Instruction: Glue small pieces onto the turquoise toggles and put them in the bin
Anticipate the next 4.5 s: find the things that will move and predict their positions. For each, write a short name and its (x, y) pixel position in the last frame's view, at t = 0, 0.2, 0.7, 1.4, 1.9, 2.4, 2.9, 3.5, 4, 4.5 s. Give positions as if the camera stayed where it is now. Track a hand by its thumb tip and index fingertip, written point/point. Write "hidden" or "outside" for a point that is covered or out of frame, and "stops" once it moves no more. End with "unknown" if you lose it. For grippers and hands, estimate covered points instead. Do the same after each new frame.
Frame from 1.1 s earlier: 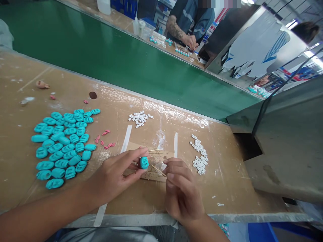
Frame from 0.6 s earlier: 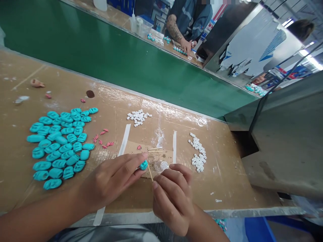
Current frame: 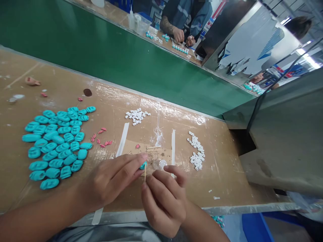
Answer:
turquoise toggle: (143, 165) (139, 156) (121, 128) (97, 110) (103, 119) (110, 138) (114, 143) (116, 149) (127, 166) (120, 177)
wooden toothpick: (145, 173) (147, 178) (125, 159) (125, 159) (125, 159) (125, 159) (125, 159) hidden hidden hidden
small pink piece: hidden hidden hidden hidden (124, 126) (119, 136) hidden hidden hidden (123, 178)
left hand: (137, 168)/(145, 159) (135, 163)/(143, 150) (123, 132)/(119, 114) (102, 116)/(94, 98) (106, 124)/(99, 108) (114, 138)/(109, 126) (113, 141)/(115, 133) (110, 158)/(116, 154) (115, 183)/(130, 181) (127, 180)/(130, 170)
right hand: (146, 192)/(140, 198) (152, 193)/(146, 198) (143, 167)/(143, 162) (111, 145)/(116, 149) (120, 126)/(125, 133) (115, 138)/(122, 143) (119, 143)/(120, 149) (105, 163)/(121, 142) (113, 193)/(132, 163) (124, 181)/(130, 164)

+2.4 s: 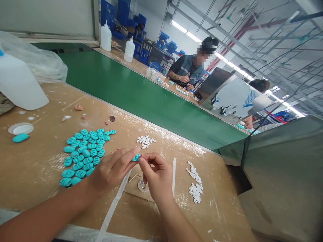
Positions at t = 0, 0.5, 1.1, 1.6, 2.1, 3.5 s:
turquoise toggle: (136, 157) (137, 161) (140, 165) (147, 179) (143, 186) (146, 181)
small pink piece: (141, 157) hidden hidden hidden (145, 187) hidden
left hand: (135, 157)/(141, 149) (134, 160)/(141, 154) (135, 172)/(146, 168) (141, 188)/(149, 190) (147, 189)/(154, 180) (145, 182)/(149, 177)
right hand: (139, 158)/(140, 163) (139, 162)/(139, 167) (133, 174)/(140, 162) (139, 195)/(147, 179) (147, 188)/(146, 180) (149, 183)/(147, 178)

